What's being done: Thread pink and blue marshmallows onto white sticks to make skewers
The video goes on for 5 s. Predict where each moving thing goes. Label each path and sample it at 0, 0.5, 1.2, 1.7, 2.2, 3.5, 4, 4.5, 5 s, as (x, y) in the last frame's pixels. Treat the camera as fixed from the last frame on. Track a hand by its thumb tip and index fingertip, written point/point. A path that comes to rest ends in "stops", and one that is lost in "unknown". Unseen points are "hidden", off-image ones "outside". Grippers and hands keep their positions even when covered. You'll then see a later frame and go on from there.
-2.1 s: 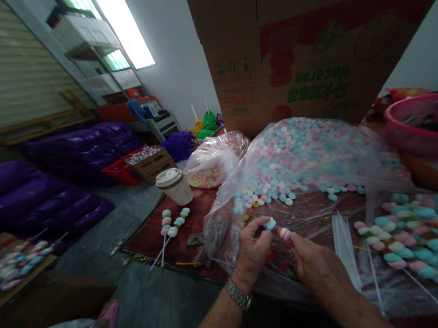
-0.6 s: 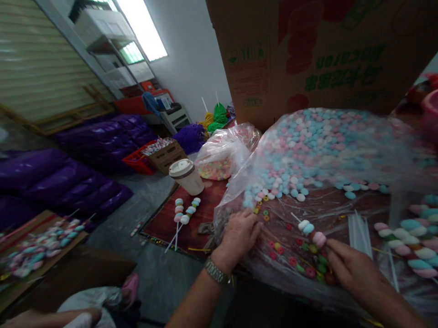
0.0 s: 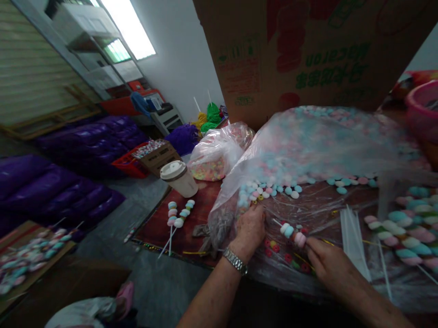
marshmallow skewer with pink base: (294, 235) (290, 234) (291, 232) (292, 231) (296, 221) (291, 190) (303, 202) (301, 212) (302, 239)
blue and white marshmallow pair: (287, 231) (283, 230) (285, 228) (287, 226) (292, 218) (286, 187) (300, 195) (295, 204) (296, 234)
orange candy ring: hidden (271, 219) (279, 222) hidden hidden hidden (295, 187) (289, 197) (287, 228)
pink and white marshmallow pair: hidden hidden hidden hidden hidden (278, 220) (292, 220) (285, 220) (276, 219)
left hand: (262, 218)/(266, 218) (273, 218)/(270, 219) (266, 212)/(267, 213) (279, 228)/(289, 219) (284, 211)/(290, 213) (281, 216)/(278, 217) (297, 219)/(293, 220) (288, 220)/(288, 218) (280, 222)/(278, 217)
right hand: (307, 248)/(303, 257) (303, 246)/(297, 253) (307, 247)/(299, 253) (302, 242)/(294, 249) (303, 232)/(297, 239) (295, 191)/(296, 195) (296, 215)/(290, 214) (307, 233)/(297, 226) (321, 262)/(311, 264)

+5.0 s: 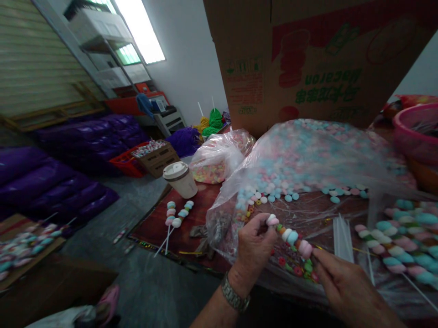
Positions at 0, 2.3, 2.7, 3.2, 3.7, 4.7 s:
marshmallow skewer with pink base: (296, 241) (266, 227) (261, 239) (266, 241) (263, 243) (285, 232)
blue and white marshmallow pair: (290, 237) (246, 232) (239, 245) (252, 246) (252, 248) (305, 233)
pink and white marshmallow pair: (272, 221) (240, 224) (231, 232) (243, 233) (245, 235) (297, 219)
left hand: (276, 224)/(275, 220) (234, 216)/(240, 219) (218, 210)/(233, 216) (234, 211)/(245, 224) (233, 213)/(246, 227) (296, 206)/(297, 214)
right hand: (313, 264)/(304, 266) (251, 255)/(252, 255) (247, 268)/(257, 291) (263, 272)/(265, 292) (257, 267)/(249, 260) unknown

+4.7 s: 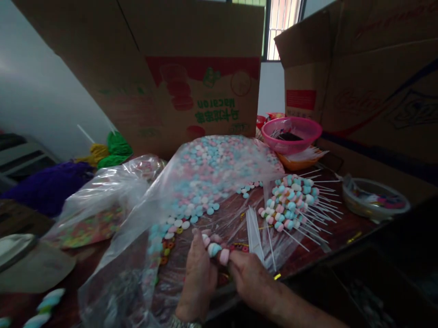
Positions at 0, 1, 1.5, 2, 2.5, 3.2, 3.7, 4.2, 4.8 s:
marshmallow skewer with pink base: (218, 251) (277, 221) stops
white skewer stick: hidden (255, 229) (213, 205) (207, 227) (201, 240) (195, 248) (200, 272) stops
blue marshmallow pair: hidden hidden (193, 229) (195, 243) (193, 263) (187, 268) (181, 271) (183, 274) (194, 272)
left hand: (201, 228)/(207, 234) (202, 219)/(203, 220) (193, 228)/(195, 228) (194, 248)/(197, 240) (188, 258)/(196, 256) (189, 266)/(194, 261) (183, 272)/(187, 265) (188, 278)/(189, 269) (195, 278)/(199, 270)

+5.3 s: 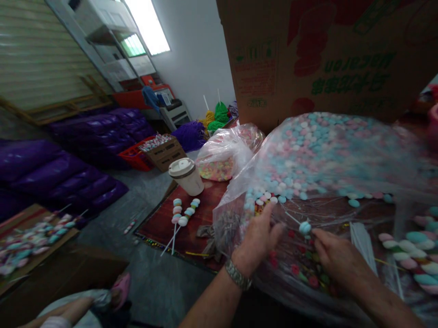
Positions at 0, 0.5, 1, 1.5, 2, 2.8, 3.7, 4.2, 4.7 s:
white skewer stick: (301, 225) (312, 229) (303, 229) (292, 240) (295, 236) (290, 232) (279, 196) (293, 206) (297, 215)
blue marshmallow pair: (305, 229) (317, 233) (308, 233) (298, 244) (300, 239) (294, 235) (279, 195) (292, 204) (296, 211)
yellow candy ring: hidden hidden hidden (279, 228) (293, 234) (287, 230) (275, 192) (289, 196) (294, 204)
blue and white marshmallow pair: hidden hidden hidden hidden hidden hidden (276, 209) (283, 220) (286, 229)
left hand: (282, 226)/(281, 209) (266, 204)/(271, 200) (275, 207)/(277, 212) (280, 235)/(286, 230) (262, 212)/(261, 213) (276, 220)/(272, 219) (281, 212)/(279, 209) (278, 215)/(278, 216) (283, 223)/(287, 227)
right hand: (314, 241)/(307, 245) (328, 243)/(320, 247) (319, 244)/(310, 246) (316, 261)/(303, 263) (314, 251)/(305, 253) (305, 249)/(297, 249) (281, 200)/(282, 201) (291, 217)/(287, 219) (290, 226)/(288, 227)

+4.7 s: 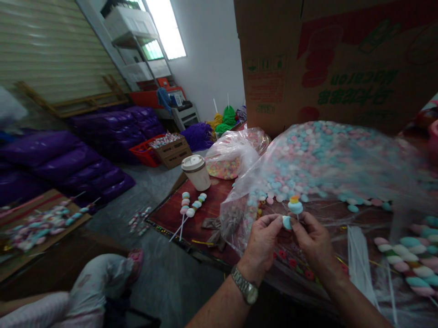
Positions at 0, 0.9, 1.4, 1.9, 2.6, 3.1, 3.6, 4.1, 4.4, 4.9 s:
white skewer stick: (296, 210) (295, 239) (292, 235) (291, 241) (300, 238) (296, 241) (289, 242) (290, 243) (289, 241) (293, 232)
blue marshmallow pair: (296, 207) (300, 243) (294, 235) (293, 245) (306, 244) (302, 248) (294, 247) (295, 249) (295, 247) (298, 238)
yellow candy ring: (294, 200) (293, 238) hidden hidden (301, 238) (297, 242) (289, 242) (290, 244) (290, 242) (294, 233)
blue and white marshmallow pair: (286, 222) (281, 224) (286, 232) (287, 233) (296, 233) (291, 236) (284, 237) (284, 238) (284, 236) (289, 227)
orange candy ring: hidden hidden hidden hidden hidden hidden (273, 223) (271, 223) (270, 222) (284, 222)
left hand: (284, 216)/(287, 221) (281, 231)/(285, 223) (287, 241)/(293, 231) (286, 220)/(287, 223) (258, 218)/(257, 221) (264, 221)/(262, 222) (275, 229)/(273, 224) (274, 226)/(270, 224) (270, 224)/(268, 223) (271, 217)/(276, 217)
right hand: (290, 219)/(288, 221) (317, 264)/(307, 263) (307, 250)/(301, 256) (305, 263)/(295, 266) (317, 257)/(308, 260) (314, 260)/(306, 265) (308, 260)/(300, 263) (307, 263)/(300, 269) (308, 261)/(300, 267) (306, 250)/(298, 255)

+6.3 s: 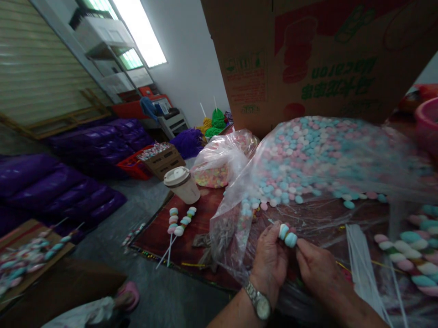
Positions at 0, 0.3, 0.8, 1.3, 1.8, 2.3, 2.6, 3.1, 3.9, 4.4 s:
white skewer stick: (287, 236) (274, 200) (287, 200) (305, 223) (309, 228) (308, 248) (309, 259) (306, 256) (293, 257) (286, 260)
blue marshmallow pair: (291, 240) (278, 203) (290, 204) (308, 229) (312, 235) (316, 254) (319, 267) (314, 264) (301, 265) (290, 267)
blue and white marshmallow pair: (283, 232) (271, 198) (283, 196) (301, 215) (304, 219) (302, 242) (303, 253) (300, 251) (288, 253) (282, 254)
orange candy ring: (269, 202) (266, 193) (277, 190) (297, 206) (300, 209) (294, 234) (292, 246) (290, 243) (280, 246) hidden
pink and white marshmallow pair: hidden hidden (265, 218) (299, 245) (297, 243) (285, 237) (281, 236) (280, 235) (275, 239) (277, 242)
left hand: (281, 223)/(282, 226) (267, 208)/(270, 210) (264, 215)/(266, 216) (304, 246)/(302, 241) (302, 247)/(302, 240) (295, 244)/(289, 233) (288, 236)/(282, 232) (284, 239)/(283, 233) (275, 227)/(276, 234) (276, 235)/(278, 242)
right hand: (299, 250)/(294, 259) (280, 214)/(276, 215) (288, 210)/(285, 213) (303, 240)/(296, 231) (310, 246)/(297, 236) (329, 267)/(315, 268) (334, 281)/(323, 285) (334, 286)/(322, 288) (317, 279)/(306, 283) (304, 281)/(292, 283)

